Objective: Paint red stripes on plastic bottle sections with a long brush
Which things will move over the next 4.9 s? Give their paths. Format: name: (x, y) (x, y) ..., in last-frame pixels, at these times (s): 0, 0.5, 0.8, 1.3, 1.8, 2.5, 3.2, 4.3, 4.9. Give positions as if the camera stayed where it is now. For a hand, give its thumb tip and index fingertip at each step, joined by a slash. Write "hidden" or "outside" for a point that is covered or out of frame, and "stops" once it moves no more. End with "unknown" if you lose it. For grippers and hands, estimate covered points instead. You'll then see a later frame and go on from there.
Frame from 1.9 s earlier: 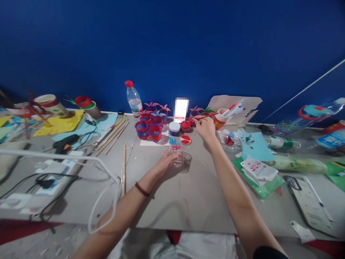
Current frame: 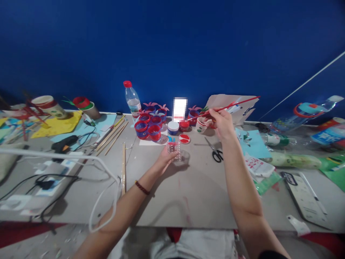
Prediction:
long red paintbrush: (220, 110) (224, 136) (222, 152) (222, 159) (222, 157) (223, 159) (223, 159) (223, 156) (226, 154)
right hand: (206, 107)/(209, 112) (218, 131)/(216, 134) (210, 147)/(212, 150) (205, 153)/(207, 155) (207, 151)/(208, 155) (208, 153)/(209, 156) (208, 152)/(208, 155) (209, 150)/(210, 154) (212, 148)/(213, 152)

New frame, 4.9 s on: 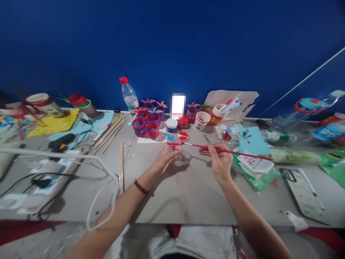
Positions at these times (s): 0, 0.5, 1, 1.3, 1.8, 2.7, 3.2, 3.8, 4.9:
long red paintbrush: (224, 151) (223, 154) (221, 153) (223, 152) (224, 157) (221, 165) (222, 156) (225, 152) (221, 161)
right hand: (209, 145)/(211, 149) (207, 149)/(208, 152) (206, 147)/(208, 151) (208, 144)/(210, 149) (207, 149)/(207, 151) (202, 157)/(201, 157) (208, 150)/(208, 153) (211, 145)/(212, 149) (207, 155)/(205, 157)

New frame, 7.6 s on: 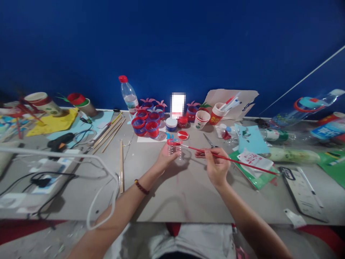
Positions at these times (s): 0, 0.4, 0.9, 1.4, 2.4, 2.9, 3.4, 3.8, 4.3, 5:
long red paintbrush: (221, 157) (223, 153) (225, 153) (225, 157) (236, 152) (210, 109) (203, 113) (201, 114) stops
left hand: (182, 152)/(179, 143) (180, 152)/(179, 145) (175, 149)/(175, 144) (173, 146)/(176, 144) (179, 148)/(177, 142) (180, 148)/(180, 146) (179, 148)/(179, 146) (181, 150)/(181, 145) stops
right hand: (206, 150)/(206, 153) (210, 146)/(211, 150) (211, 145)/(211, 149) (209, 148)/(209, 151) (219, 144)/(218, 146) (196, 111)/(194, 113) (192, 115)/(190, 116) (191, 115)/(189, 117) stops

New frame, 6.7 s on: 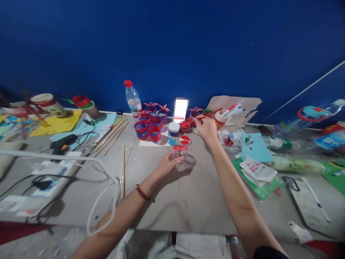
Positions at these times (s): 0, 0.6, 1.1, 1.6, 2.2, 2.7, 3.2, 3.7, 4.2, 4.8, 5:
long red paintbrush: (207, 114) (204, 117) (222, 114) (230, 138) (224, 159) (224, 165) (225, 164) (224, 169) (227, 169) (227, 175) (228, 176)
left hand: (186, 158)/(184, 153) (186, 157)/(184, 153) (183, 155)/(182, 152) (179, 154)/(181, 149) (187, 158)/(179, 150) (187, 159)/(178, 151) (186, 159)/(178, 150) (188, 161)/(178, 153) stops
right hand: (194, 118)/(193, 120) (195, 119)/(194, 122) (207, 110)/(206, 117) (224, 131)/(220, 137) (216, 153)/(216, 156) (211, 158)/(207, 160) (211, 156)/(209, 158) (207, 161)/(204, 161) (210, 160)/(206, 162) (204, 165)/(200, 164) (206, 165)/(201, 165)

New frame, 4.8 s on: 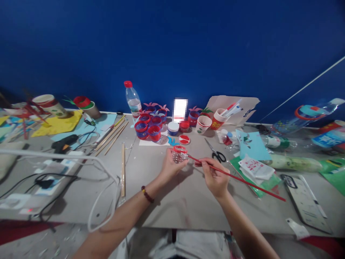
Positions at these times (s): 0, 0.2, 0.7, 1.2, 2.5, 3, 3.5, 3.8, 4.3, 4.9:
long red paintbrush: (225, 173) (225, 174) (227, 168) (227, 166) (227, 165) (227, 164) (228, 163) (231, 165) (230, 175) (227, 179)
left hand: (188, 160)/(178, 153) (188, 160)/(178, 153) (186, 158)/(178, 150) (185, 156)/(184, 150) (185, 158)/(183, 148) (184, 156)/(183, 149) (178, 155)/(182, 153) (178, 154)/(183, 155) (187, 157)/(182, 148) (187, 158)/(179, 151)
right hand: (203, 163)/(199, 163) (204, 163)/(200, 163) (210, 159)/(206, 160) (213, 157)/(210, 158) (214, 158)/(211, 159) (212, 157)/(209, 158) (215, 155)/(212, 158) (216, 156)/(213, 158) (208, 164)/(204, 162) (203, 166)/(198, 165)

